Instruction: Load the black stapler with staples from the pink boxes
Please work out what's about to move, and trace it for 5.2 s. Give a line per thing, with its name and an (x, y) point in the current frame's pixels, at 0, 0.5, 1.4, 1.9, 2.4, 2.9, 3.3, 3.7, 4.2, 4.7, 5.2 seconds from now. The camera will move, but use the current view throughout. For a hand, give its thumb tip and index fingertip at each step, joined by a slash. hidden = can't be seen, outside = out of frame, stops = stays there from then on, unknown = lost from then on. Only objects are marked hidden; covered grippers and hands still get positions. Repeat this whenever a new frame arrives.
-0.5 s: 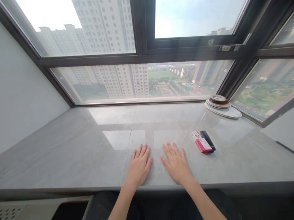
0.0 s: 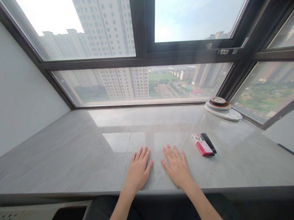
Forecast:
black stapler: (209, 143) (209, 143) (209, 143) (209, 143) (209, 143) (189, 147) (156, 150) (168, 153) stops
pink staple box: (205, 147) (205, 147) (205, 147) (205, 147) (205, 147) (184, 149) (149, 155) (148, 154) (131, 143) (122, 158) (120, 160)
small white patterned box: (196, 138) (196, 138) (196, 138) (196, 138) (196, 138) (180, 140) (146, 145) (144, 143) stops

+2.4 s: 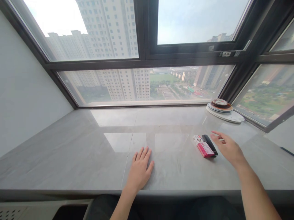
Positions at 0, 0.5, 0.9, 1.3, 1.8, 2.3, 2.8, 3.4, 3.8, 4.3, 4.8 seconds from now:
black stapler: (210, 144) (190, 148) (157, 150) (169, 154) (171, 155) (170, 155) (171, 155) (171, 157) (157, 154) (158, 153) (163, 152)
pink staple box: (207, 149) (185, 150) (151, 154) (150, 154) (132, 143) (123, 157) (122, 159) stops
pink staple box: hidden hidden hidden hidden (150, 156) (150, 156) (153, 151) (158, 157) (158, 167) stops
small white patterned box: (198, 139) (181, 141) (148, 144) (147, 141) stops
left hand: (152, 162)/(153, 150) (153, 161)/(154, 150) (149, 157)/(147, 148) (154, 155)/(148, 144) (136, 145)/(131, 138) (126, 155)/(122, 149) (155, 153)/(150, 144) (155, 164)/(159, 153) (154, 175)/(156, 158) (153, 174)/(152, 157) (153, 173)/(153, 165)
right hand: (211, 138)/(210, 134) (189, 145)/(186, 144) (157, 147)/(155, 146) (169, 151)/(169, 149) (171, 153)/(170, 150) (171, 152)/(170, 150) (171, 153)/(171, 149) (172, 154)/(172, 149) (158, 153)/(153, 149) (164, 142)/(160, 141) (170, 158)/(169, 165)

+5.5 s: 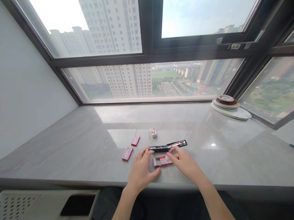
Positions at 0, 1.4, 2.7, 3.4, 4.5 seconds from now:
black stapler: (167, 147) (167, 147) (156, 146) (157, 146) (162, 148)
pink staple box: (164, 160) (164, 161) (160, 159) (132, 154) hidden
left hand: (156, 168)/(155, 154) (150, 158)/(150, 159) (163, 163)/(159, 151) (137, 153)/(135, 154) (156, 144)/(156, 136)
right hand: (168, 154)/(170, 155) (173, 158)/(174, 162) (156, 148)/(156, 143) (158, 148)/(158, 144) (162, 145)/(160, 146)

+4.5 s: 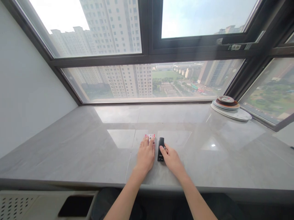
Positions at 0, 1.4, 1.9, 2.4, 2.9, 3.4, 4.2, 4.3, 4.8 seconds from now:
black stapler: (161, 149) (127, 146) stops
small white patterned box: (151, 137) (121, 139) stops
left hand: (155, 146)/(156, 137) (122, 146)/(125, 139) (126, 149)/(129, 141) (158, 160)/(157, 147) stops
right hand: (161, 147)/(159, 147) (172, 155)/(170, 150) (173, 159)/(170, 151) (165, 160)/(164, 148) stops

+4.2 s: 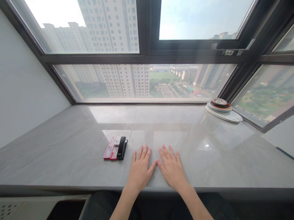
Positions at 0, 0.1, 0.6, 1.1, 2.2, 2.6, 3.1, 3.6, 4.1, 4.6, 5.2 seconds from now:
black stapler: (122, 148) (122, 148) (122, 148) (122, 148) (122, 148) (122, 148) (122, 148) (122, 148) (122, 148) (121, 148) (154, 148)

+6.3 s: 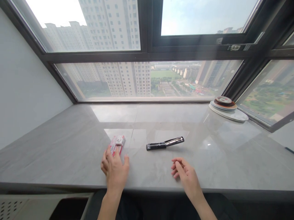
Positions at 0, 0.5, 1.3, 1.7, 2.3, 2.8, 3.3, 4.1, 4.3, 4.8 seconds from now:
pink staple box: (117, 150) (155, 163) (163, 161) (161, 160) (159, 161) (167, 160) (163, 163) stops
strip of silver staples: hidden hidden hidden hidden hidden (169, 162) (164, 164) (155, 149) stops
left hand: (126, 155)/(121, 148) (151, 167)/(154, 159) (157, 167)/(159, 153) (156, 167)/(159, 153) (157, 167)/(159, 152) (156, 160)/(158, 155) (151, 153)/(149, 147) (154, 155)/(153, 149) stops
right hand: (177, 162)/(174, 161) (164, 160)/(164, 167) (167, 160)/(166, 162) (164, 158)/(163, 161) (164, 159)/(163, 161) (172, 165)/(169, 161) (164, 167)/(161, 166) (156, 150)/(154, 150) (155, 150)/(154, 149) (159, 149)/(159, 150)

